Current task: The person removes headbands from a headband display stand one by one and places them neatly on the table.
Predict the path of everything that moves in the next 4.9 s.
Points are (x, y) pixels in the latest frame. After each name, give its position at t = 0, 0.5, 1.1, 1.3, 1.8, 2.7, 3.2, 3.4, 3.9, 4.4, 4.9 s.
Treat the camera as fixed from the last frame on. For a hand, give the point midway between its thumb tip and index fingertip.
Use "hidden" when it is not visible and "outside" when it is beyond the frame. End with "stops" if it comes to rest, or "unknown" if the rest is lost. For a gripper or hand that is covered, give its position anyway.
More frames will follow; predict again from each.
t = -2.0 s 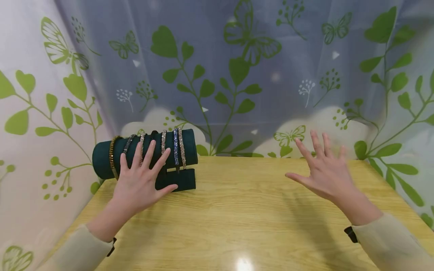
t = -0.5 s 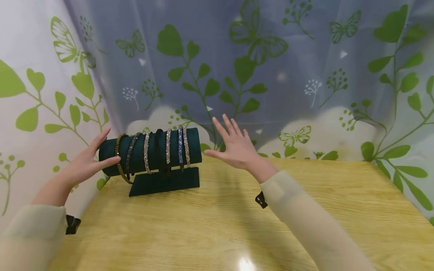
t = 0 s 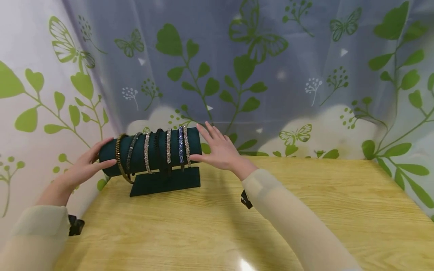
pale gold rhinestone headband: (186, 146) (186, 146) (187, 144) (187, 144) (189, 144) (197, 142) (201, 142) (201, 142) (203, 143) (209, 146) (221, 147)
right hand: (195, 140) (185, 140) (185, 142) (185, 142) (187, 141) (193, 140) (197, 139) (198, 139) (200, 140) (209, 143) (226, 143)

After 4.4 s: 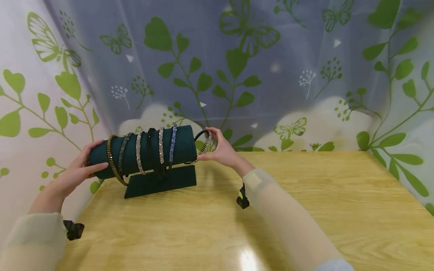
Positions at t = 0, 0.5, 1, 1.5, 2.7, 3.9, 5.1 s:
pale gold rhinestone headband: (203, 145) (216, 145) (231, 150) (232, 160) (226, 178) (234, 180) (229, 178)
right hand: (203, 141) (220, 140) (234, 143) (230, 151) (216, 173) (248, 175) (245, 181)

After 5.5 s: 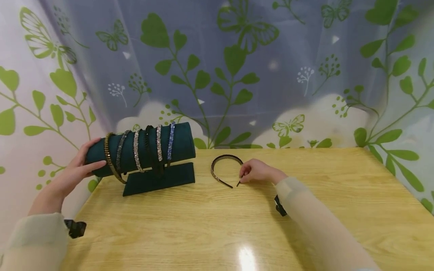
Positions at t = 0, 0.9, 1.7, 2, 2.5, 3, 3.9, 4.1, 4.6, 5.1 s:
pale gold rhinestone headband: (227, 170) (216, 169) stops
blue rhinestone headband: (171, 142) (171, 142) (171, 142) (171, 142) (171, 142) (173, 142) (173, 142) (173, 141) (181, 140) (186, 140)
right hand: (240, 177) (227, 164) (180, 131) (174, 136) (172, 136) (173, 136) (171, 135) (172, 136) (179, 135) (185, 134)

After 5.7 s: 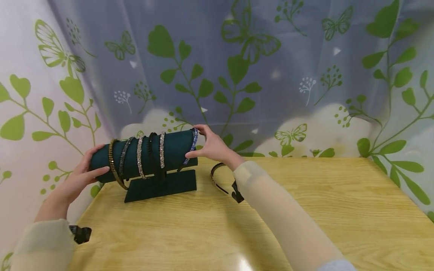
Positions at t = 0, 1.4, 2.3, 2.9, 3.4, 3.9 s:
blue rhinestone headband: (192, 147) (230, 143) (268, 156) (278, 170) (270, 175) (270, 176)
right hand: (192, 139) (236, 136) (270, 146) (271, 159) (258, 163) (253, 164)

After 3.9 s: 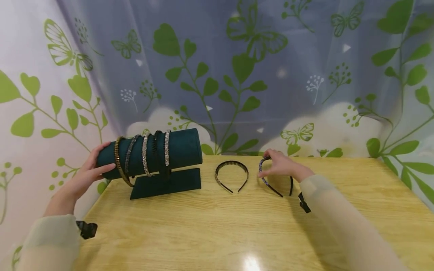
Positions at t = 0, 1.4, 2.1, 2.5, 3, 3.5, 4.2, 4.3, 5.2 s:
right hand: (258, 164) (268, 166) (286, 180) (284, 181) (280, 181) (274, 172) (223, 136) (217, 133) (171, 138)

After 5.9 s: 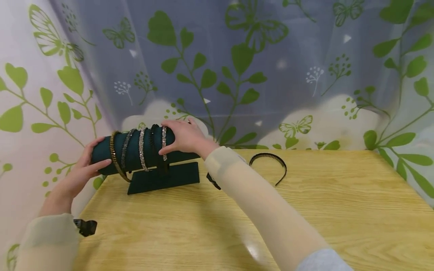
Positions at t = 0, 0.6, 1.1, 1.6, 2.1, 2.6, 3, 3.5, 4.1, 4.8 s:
silver rhinestone headband: (164, 143) (175, 143) (188, 141) (187, 140) (188, 140) (193, 138) (195, 138) (203, 137) (224, 144) (275, 148)
right hand: (163, 137) (173, 136) (185, 135) (183, 133) (185, 135) (190, 133) (193, 132) (202, 134) (225, 136) (276, 140)

